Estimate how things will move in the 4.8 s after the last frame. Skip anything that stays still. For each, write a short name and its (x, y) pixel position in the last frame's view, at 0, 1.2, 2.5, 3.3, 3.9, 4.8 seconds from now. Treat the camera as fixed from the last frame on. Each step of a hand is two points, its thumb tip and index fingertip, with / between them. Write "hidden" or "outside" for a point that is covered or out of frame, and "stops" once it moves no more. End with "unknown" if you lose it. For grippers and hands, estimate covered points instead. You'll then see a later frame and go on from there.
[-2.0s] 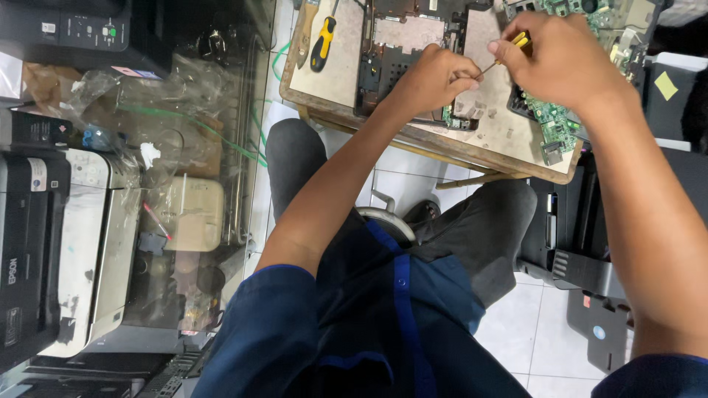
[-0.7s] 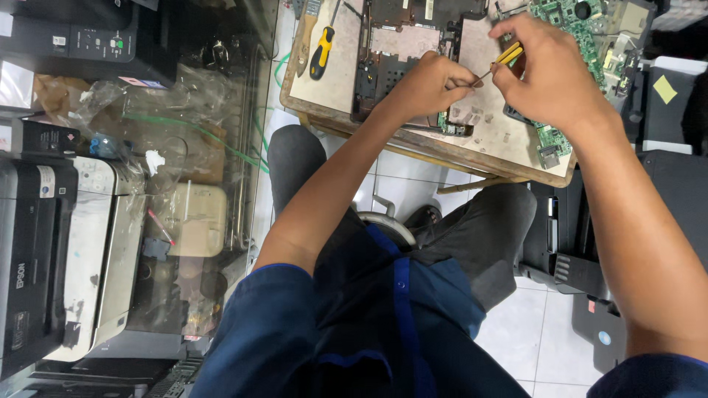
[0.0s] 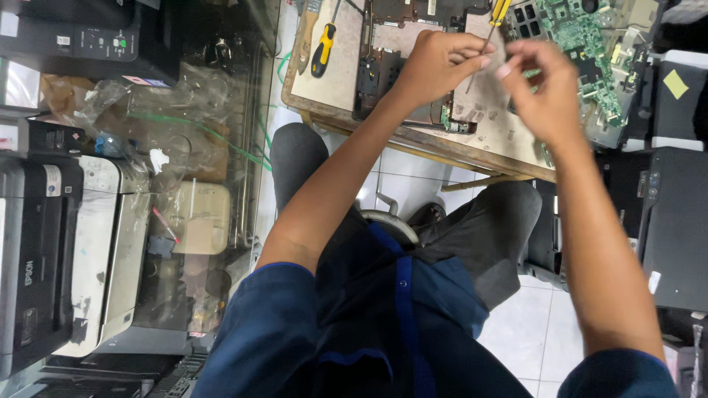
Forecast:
thin screwdriver with yellow striped handle: (488, 40) hidden (480, 122) (482, 123) (480, 127) (485, 132)
left hand: (489, 62)/(494, 49) (334, 6)/outside (446, 142)/(438, 108) (452, 126)/(439, 114) (447, 129)/(440, 117) (444, 122)/(443, 120)
right hand: (502, 68)/(504, 50) (475, 93)/(470, 85) (468, 115)/(472, 120) (470, 114)/(473, 119) (466, 114)/(473, 121) (471, 114)/(478, 131)

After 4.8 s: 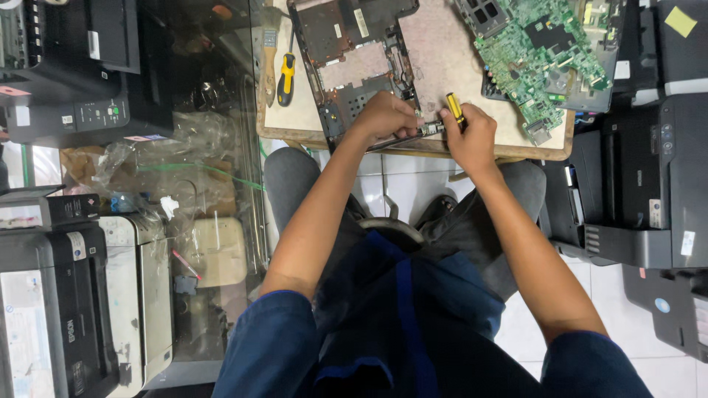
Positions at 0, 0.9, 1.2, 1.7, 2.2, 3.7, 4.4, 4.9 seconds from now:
thin screwdriver with yellow striped handle: (462, 124) (466, 119) (465, 123) (465, 123) (465, 125) (440, 121) (433, 119) (439, 111)
small green circuit board: (427, 126) (426, 119) (426, 120) (416, 118) (407, 114) (407, 101) (411, 98) (401, 84)
left hand: (419, 122)/(419, 121) (420, 114)/(421, 107) (428, 125)/(422, 120) (414, 112)/(408, 115) (404, 122)/(403, 115) (410, 116)/(409, 105) (407, 116)/(413, 104) (402, 102)/(400, 88)
right hand: (444, 109)/(456, 124) (451, 110)/(452, 124) (446, 112)/(451, 122) (446, 112)/(449, 121) (442, 114)/(441, 112) (418, 121)/(412, 115) (419, 119)/(418, 113) (421, 107)/(423, 107)

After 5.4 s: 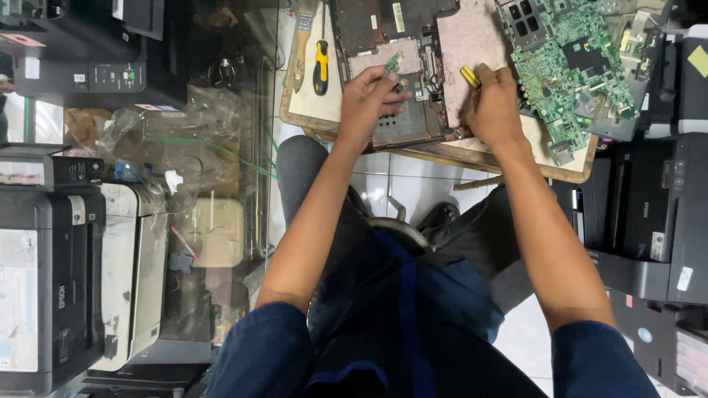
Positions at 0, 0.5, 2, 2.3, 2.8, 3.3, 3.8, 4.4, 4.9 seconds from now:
thin screwdriver with yellow striped handle: (480, 88) hidden (482, 114) stops
small green circuit board: (394, 65) (361, 68) (288, 40) (374, 46) (461, 64) (450, 65) (443, 60) (450, 88) (473, 80)
wooden-handled paintbrush: (301, 44) (301, 44) (384, 19) (450, 86) (575, 118) (486, 141) (533, 120) (546, 115) (574, 122)
left hand: (396, 75)/(398, 72) (364, 72)/(358, 62) (277, 46)/(284, 47) (358, 50)/(366, 36) (443, 76)/(444, 63) (437, 74)/(434, 62) (430, 80)/(427, 39) (439, 98)/(453, 69) (463, 95)/(473, 94)
right hand: (479, 95)/(475, 66) (424, 76)/(420, 62) (386, 8)/(394, 15) (475, 87)/(470, 89) (618, 144)/(605, 138) (510, 126)/(503, 141) (604, 119)/(539, 137) (598, 114)/(557, 123) (650, 123)/(602, 133)

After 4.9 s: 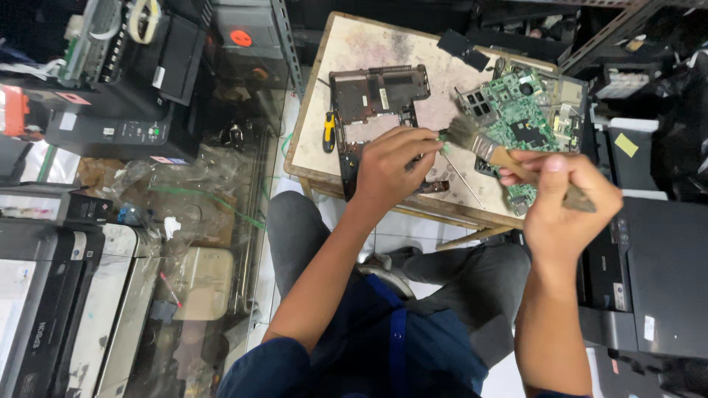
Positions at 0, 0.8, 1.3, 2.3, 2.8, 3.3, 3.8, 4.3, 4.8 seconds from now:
small green circuit board: (440, 136) (455, 149) (437, 128) (485, 143) (447, 120) (447, 115) (422, 103) (421, 84) (415, 103)
wooden-handled paintbrush: (511, 161) (486, 159) (462, 141) (492, 155) (465, 130) (478, 127) (508, 116) (462, 88) (464, 104)
left hand: (434, 147)/(441, 145) (435, 159)/(441, 169) (424, 139)/(429, 141) (294, 128)/(291, 144) (298, 135)/(291, 125) (451, 125)/(450, 112) (419, 120)/(417, 106) (418, 95)/(418, 80) (412, 112)/(409, 101)
right hand: (553, 155)/(530, 168) (478, 141)/(468, 139) (455, 120)/(447, 121) (507, 139)/(498, 140) (466, 112)/(459, 111) (467, 108)/(462, 107) (521, 105)/(504, 117) (468, 77)/(460, 88) (457, 96)/(456, 103)

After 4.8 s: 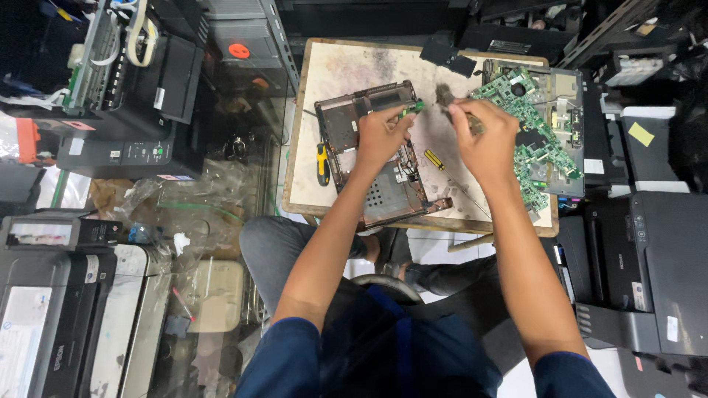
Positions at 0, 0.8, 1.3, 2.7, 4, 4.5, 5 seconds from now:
small green circuit board: (413, 108) (416, 116) (418, 123) (404, 129) (399, 130) (391, 140) (399, 120)
wooden-handled paintbrush: (460, 112) (478, 119) (489, 123) (451, 159) (440, 159) (435, 146) (448, 129)
left hand: (410, 118)/(407, 106) (410, 129)/(410, 114) (415, 130)/(420, 113) (394, 125)/(404, 142) (385, 126)/(397, 145) (384, 127)/(397, 149) (394, 126)/(382, 149)
right hand: (452, 104)/(451, 111) (502, 103)/(486, 120) (516, 102)/(503, 118) (469, 148)/(455, 158) (474, 150)/(456, 163) (469, 141)/(452, 151) (461, 125)/(458, 131)

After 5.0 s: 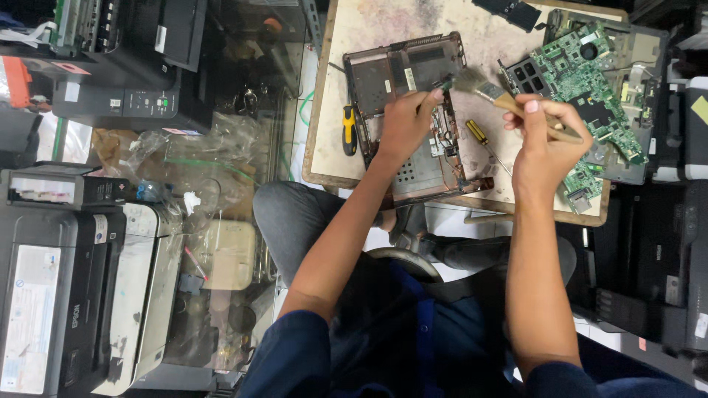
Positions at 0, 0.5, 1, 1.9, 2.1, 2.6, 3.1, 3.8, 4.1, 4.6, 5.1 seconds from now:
small green circuit board: (445, 86) (435, 107) (434, 106) (438, 101) (433, 105) (430, 109) (444, 99) (448, 101) (453, 106) (448, 115) (439, 121)
wooden-handled paintbrush: (513, 105) (503, 99) (497, 101) (520, 85) (507, 99) (498, 109) (521, 110) (500, 120) (502, 129) (554, 131) (544, 129)
left hand: (439, 93)/(421, 119) (441, 117)/(434, 105) (440, 115)/(437, 104) (443, 110)/(436, 101) (443, 109)/(441, 107) (446, 114)/(439, 107) (448, 104)/(444, 121) (446, 111)/(452, 118) (452, 114)/(453, 123) (444, 113)/(447, 113) (433, 121)/(428, 127)
right hand: (531, 100)/(524, 108) (513, 88)/(509, 92) (510, 95)/(506, 95) (543, 76)/(530, 80) (525, 85)/(512, 89) (498, 100)/(493, 100) (543, 99)/(534, 103) (505, 92)/(492, 108) (501, 106)/(492, 124) (575, 99)/(559, 128) (565, 117)/(544, 129)

